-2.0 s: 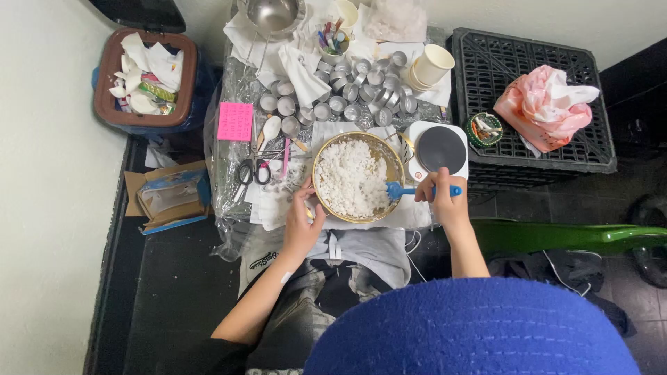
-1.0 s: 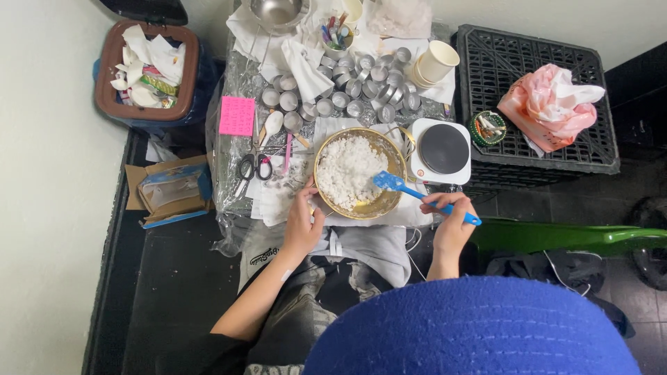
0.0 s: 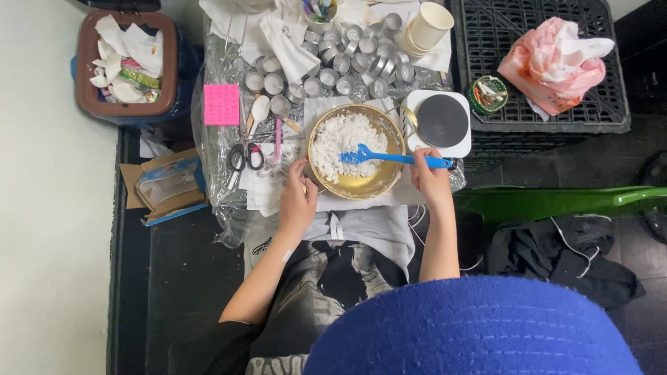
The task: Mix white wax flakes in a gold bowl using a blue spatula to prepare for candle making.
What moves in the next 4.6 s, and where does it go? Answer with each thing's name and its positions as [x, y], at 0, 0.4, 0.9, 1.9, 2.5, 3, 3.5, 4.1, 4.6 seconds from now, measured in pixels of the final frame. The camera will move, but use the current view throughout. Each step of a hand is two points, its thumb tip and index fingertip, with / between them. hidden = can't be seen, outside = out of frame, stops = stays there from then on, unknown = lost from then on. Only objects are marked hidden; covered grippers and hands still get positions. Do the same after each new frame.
left hand: [310, 180]/[301, 160] [348, 225]/[349, 217] [376, 188]/[396, 191] [372, 191]/[389, 194] [368, 187]/[384, 191] [370, 190]/[383, 192] [371, 190]/[386, 195] [386, 197]/[408, 204] [329, 157]/[345, 128]
right hand: [418, 149]/[417, 159] [426, 172]/[417, 178] [404, 192]/[407, 180] [389, 199]/[388, 189] [385, 194]/[384, 181] [384, 209]/[380, 195] [391, 210]/[383, 201] [435, 214]/[420, 207] [431, 182]/[438, 171]

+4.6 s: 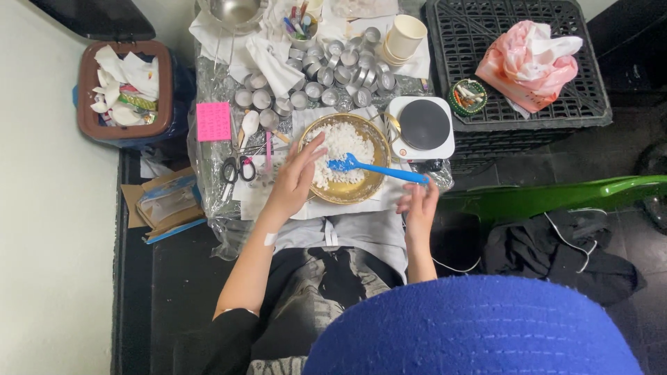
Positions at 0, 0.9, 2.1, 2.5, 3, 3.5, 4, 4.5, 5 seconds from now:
blue spatula: [376, 170] [383, 181] [350, 145] [404, 153] [371, 165] [367, 170] [387, 155] [380, 157] [380, 157]
left hand: [313, 167]/[326, 139] [296, 184]/[287, 169] [294, 185]/[290, 169] [293, 184]/[290, 168] [292, 184]/[289, 169] [294, 185]/[292, 170] [292, 202]/[278, 192] [376, 200]/[391, 201] [378, 197]/[392, 195]
right hand: [417, 187]/[424, 176] [412, 187]/[402, 184] [375, 141]/[367, 146] [428, 150]/[416, 152] [392, 163]/[386, 168] [393, 172]/[384, 172] [414, 163]/[412, 160] [377, 205]/[377, 183] [389, 204]/[385, 188]

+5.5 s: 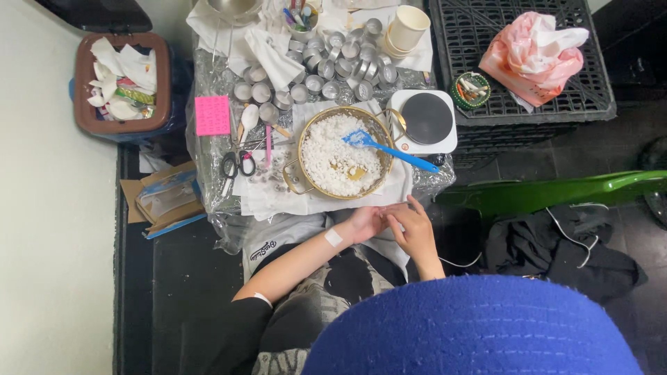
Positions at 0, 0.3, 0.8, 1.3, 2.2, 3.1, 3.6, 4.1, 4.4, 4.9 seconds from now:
blue spatula: [390, 151] [390, 151] [390, 151] [390, 151] [390, 151] [394, 147] [404, 169] [360, 182] [379, 168] [361, 187]
left hand: [381, 196]/[397, 200] [383, 211]/[398, 212] [368, 187]/[364, 158] [351, 170]/[334, 139] [307, 180]/[297, 152] [295, 189]/[278, 168] [293, 190]/[279, 165] [298, 194]/[281, 168] [298, 195]/[282, 170] [292, 192]/[284, 169]
right hand: [391, 215]/[385, 208] [396, 217]/[391, 213] [396, 173]/[372, 162] [429, 140]/[380, 126] [413, 173]/[425, 159] [413, 148]/[421, 142] [419, 159]/[424, 154] [378, 181]/[374, 178] [409, 169]/[404, 169] [374, 190]/[372, 187]

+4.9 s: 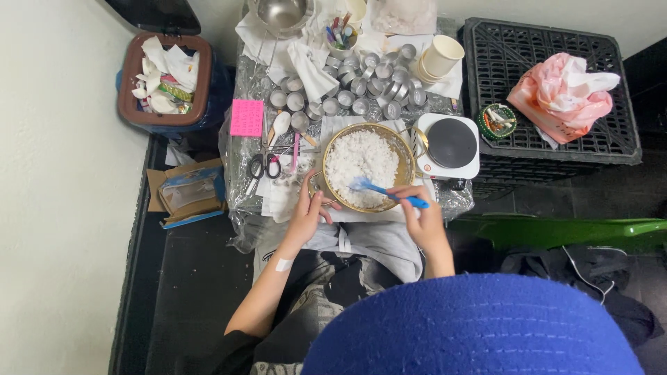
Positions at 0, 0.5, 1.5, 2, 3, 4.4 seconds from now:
blue spatula: [389, 194] [410, 164] [408, 160] [408, 160] [408, 160] [373, 169]
left hand: [319, 191]/[314, 169] [317, 187]/[315, 168] [317, 207]/[316, 184] [322, 209]/[329, 196] [337, 227]/[349, 228] [320, 194]/[311, 171]
right hand: [402, 199]/[400, 196] [421, 168]/[421, 165] [418, 201]/[419, 198] [415, 202]/[414, 196] [396, 181]/[393, 175] [392, 161]/[389, 163]

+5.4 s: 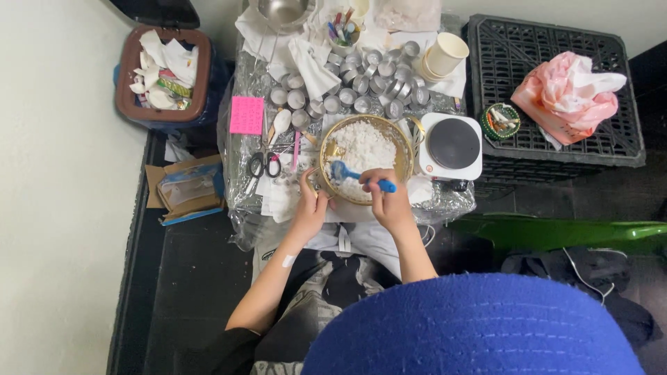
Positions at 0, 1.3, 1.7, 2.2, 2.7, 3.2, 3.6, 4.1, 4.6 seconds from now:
blue spatula: [362, 177] [417, 177] [413, 166] [378, 169] [405, 175] [416, 149] [425, 160] [430, 150] [394, 203]
right hand: [379, 179]/[380, 178] [437, 168]/[434, 168] [435, 163]/[431, 164] [398, 167]/[395, 168] [427, 170]/[424, 171] [418, 146]/[417, 144] [433, 143]/[430, 152] [449, 146]/[448, 145] [402, 199]/[408, 198]

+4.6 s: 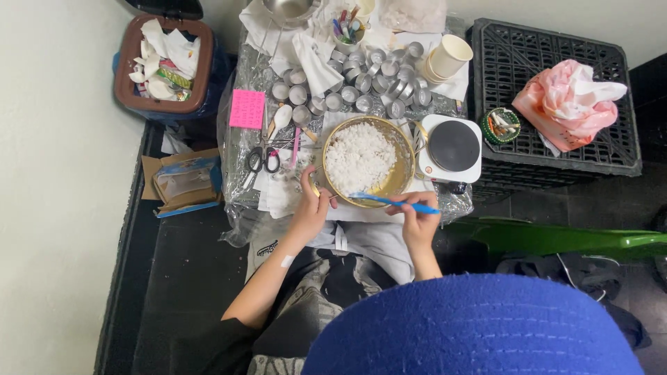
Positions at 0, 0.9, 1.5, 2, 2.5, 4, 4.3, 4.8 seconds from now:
blue spatula: [395, 203] [366, 206] [401, 201] [420, 181] [374, 193] [408, 197] stops
left hand: [325, 192]/[314, 168] [323, 196]/[311, 170] [323, 197]/[312, 171] [323, 198]/[311, 171] [320, 194]/[309, 168] [332, 176]/[335, 163] [403, 201]/[409, 168] [396, 184]/[384, 138]
right hand: [404, 200]/[409, 199] [373, 206]/[372, 206] [423, 198]/[414, 202] [436, 182]/[440, 177] [382, 207]/[375, 194] [455, 209]/[465, 196] [452, 188]/[397, 165] [478, 114]/[497, 85]

